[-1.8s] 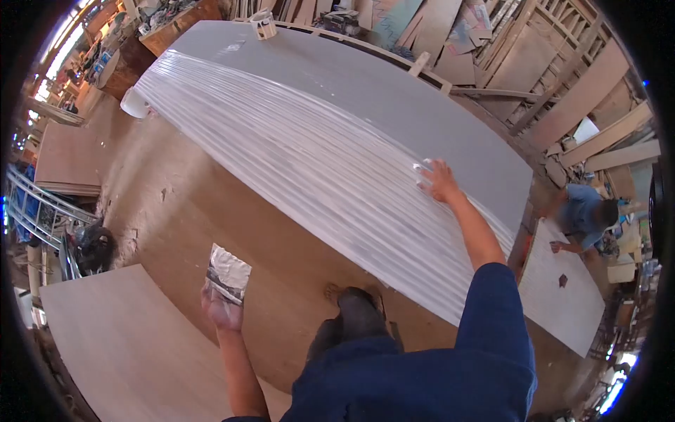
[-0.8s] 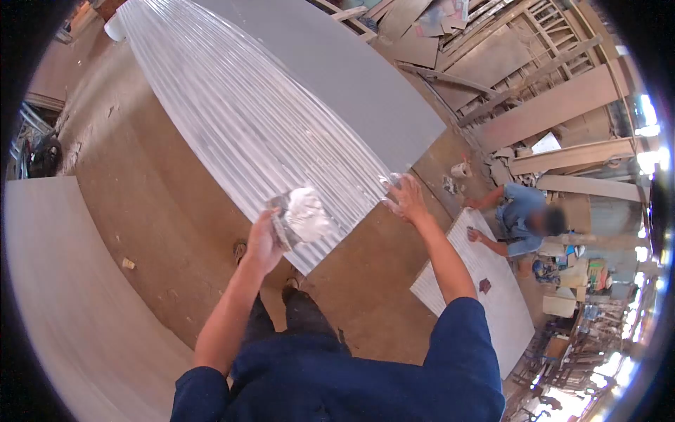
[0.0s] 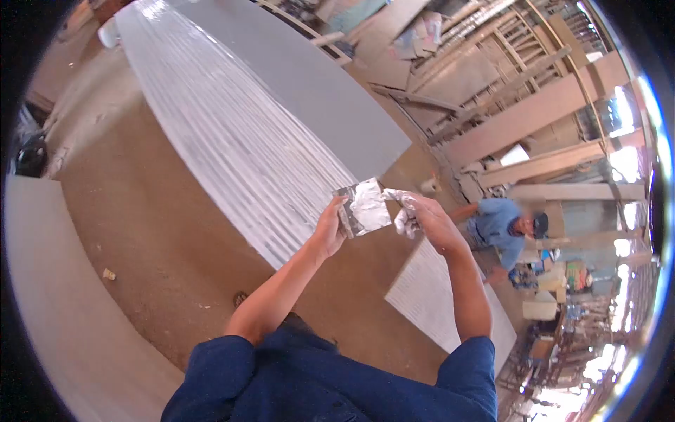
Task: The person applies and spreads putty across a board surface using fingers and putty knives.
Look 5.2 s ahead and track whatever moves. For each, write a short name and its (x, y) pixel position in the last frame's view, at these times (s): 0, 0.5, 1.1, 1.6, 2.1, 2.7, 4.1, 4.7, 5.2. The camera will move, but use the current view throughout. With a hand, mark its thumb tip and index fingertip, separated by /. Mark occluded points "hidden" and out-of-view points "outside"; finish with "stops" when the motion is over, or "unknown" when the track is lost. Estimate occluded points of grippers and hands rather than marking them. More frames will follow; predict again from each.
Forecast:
wide metal putty scraper: (363, 208) (171, 142) (59, 130) (80, 55) (91, 35) (78, 41) (91, 20) (88, 22) (84, 29)
left hand: (346, 197)/(359, 196) (148, 147)/(167, 129) (47, 142)/(56, 129) (70, 63)/(77, 55) (80, 41)/(86, 36) (70, 45)/(76, 41) (85, 21)/(89, 20) (82, 23)/(86, 23) (77, 31)/(82, 29)
right hand: (408, 201)/(392, 199) (174, 131)/(168, 143) (69, 145)/(64, 129) (87, 56)/(86, 47) (122, 26)/(125, 16) (138, 8)/(144, 1) outside outside outside

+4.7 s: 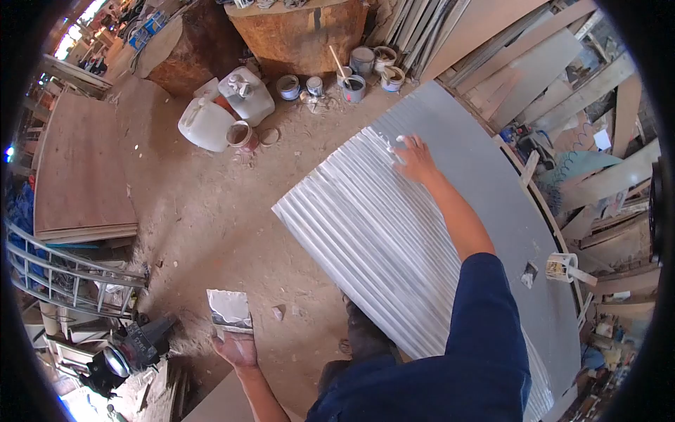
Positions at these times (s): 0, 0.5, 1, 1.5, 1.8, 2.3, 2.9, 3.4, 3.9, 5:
wide metal putty scraper: (230, 311) (248, 348) (298, 402) (350, 416) (388, 419) outside outside outside outside outside
left hand: (212, 329)/(218, 309) (232, 367)/(237, 346) (282, 418)/(286, 399) outside/(340, 415) outside/(382, 418) outside outside outside outside outside
right hand: (397, 166)/(394, 152) (441, 219)/(440, 203) (479, 273)/(481, 258) (502, 310)/(506, 296) (515, 333)/(520, 320) (531, 362)/(535, 352) (537, 379)/(541, 371) (543, 391)/(547, 385) (547, 401)/(550, 395) (550, 412)/(554, 408)

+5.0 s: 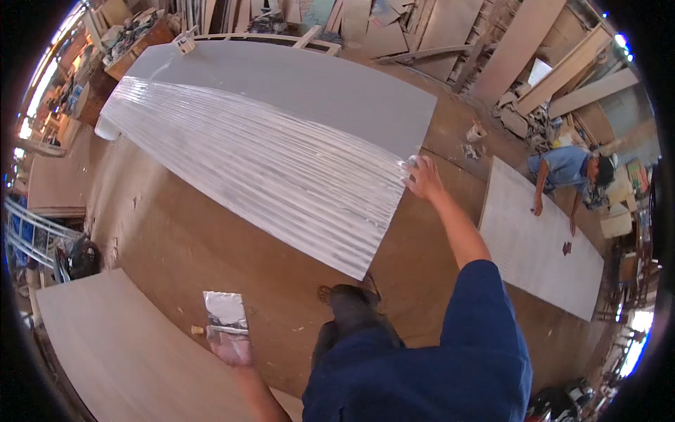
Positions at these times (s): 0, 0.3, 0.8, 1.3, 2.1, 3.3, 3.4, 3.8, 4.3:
wide metal putty scraper: (226, 313) (312, 317) (440, 274) (417, 313) (375, 301) (232, 211) (229, 209) (177, 170) (154, 121)
left hand: (207, 332)/(210, 313) (289, 332)/(296, 311) (416, 289)/(425, 265) (381, 345)/(391, 314) (369, 334)/(356, 311) unknown
right hand: (405, 180)/(405, 165) (426, 190)/(427, 175) (496, 255)/(476, 240) (480, 285)/(442, 302) (430, 280)/(391, 273) (252, 209)/(243, 202) (243, 204)/(235, 197) (212, 161)/(205, 151) (224, 71)/(227, 60)

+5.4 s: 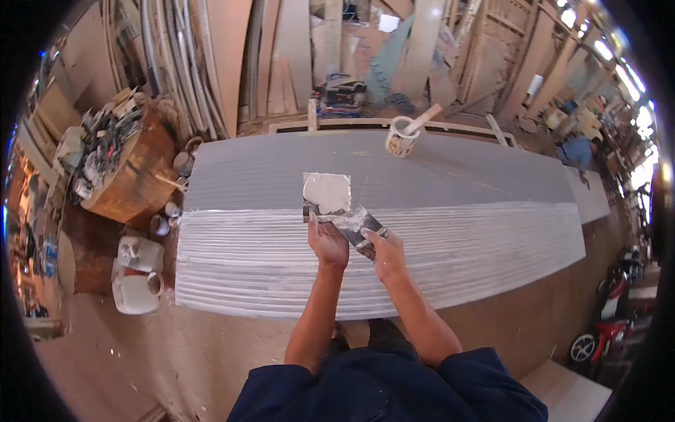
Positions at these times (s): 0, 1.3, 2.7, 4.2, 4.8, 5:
wide metal putty scraper: (327, 197) (362, 214) (372, 168) (362, 212) stops
small dark putty knife: (361, 230) (385, 226) (418, 118) (411, 138) stops
left hand: (312, 214)/(321, 195) (345, 210)/(355, 201) (362, 154)/(368, 163) (342, 203)/(357, 209) (342, 208)/(357, 213) (342, 209)/(357, 214)
right hand: (366, 231)/(367, 227) (391, 228)/(392, 227) (425, 122)/(430, 116) (417, 144)/(422, 135) stops

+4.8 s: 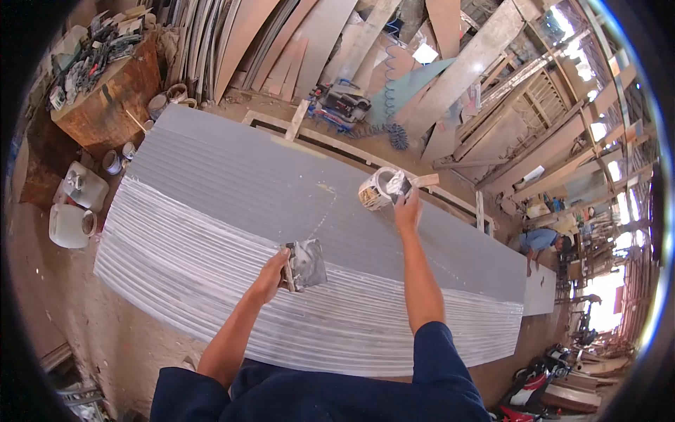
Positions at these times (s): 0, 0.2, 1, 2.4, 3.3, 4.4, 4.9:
wide metal putty scraper: (305, 265) (305, 265) (316, 256) (347, 221) (373, 250) (372, 418) (234, 413)
small dark putty knife: (399, 187) (400, 183) (397, 188) (405, 188) (414, 273) (436, 367) (276, 385)
left hand: (286, 249)/(301, 256) (286, 248)/(301, 256) (300, 241)/(313, 247) (341, 210)/(346, 209) (354, 230)/(367, 228) outside/(360, 406) (214, 416)/(225, 406)
right hand: (401, 195)/(413, 185) (402, 194)/(414, 186) (400, 197)/(408, 189) (407, 195)/(411, 195) (416, 287)/(415, 278) (433, 379)/(434, 373) (286, 390)/(283, 380)

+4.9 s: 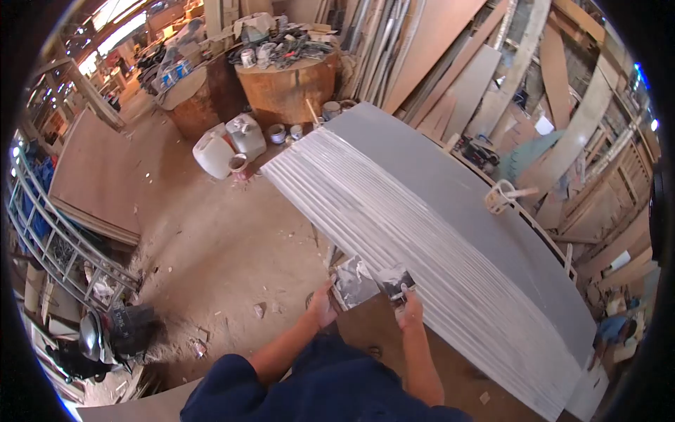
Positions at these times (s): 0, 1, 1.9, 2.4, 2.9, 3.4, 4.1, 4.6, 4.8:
wide metal putty scraper: (353, 283) (244, 219) (304, 292) (346, 345) (424, 421) outside outside outside hidden
small dark putty knife: (397, 282) (305, 128) (355, 189) (439, 250) (502, 308) (539, 345) (566, 373) (577, 385) (581, 388)
left hand: (333, 276)/(348, 274) (228, 218)/(240, 216) (287, 294)/(296, 285) (325, 352)/(333, 339) outside/(413, 418) unknown
right hand: (404, 287)/(404, 281) (307, 130)/(305, 128) (361, 185)/(355, 189) (449, 249)/(439, 251) (511, 308)/(501, 308) (547, 343)/(538, 344) (572, 370)/(566, 372) (583, 382)/(577, 384) (586, 386)/(581, 387)

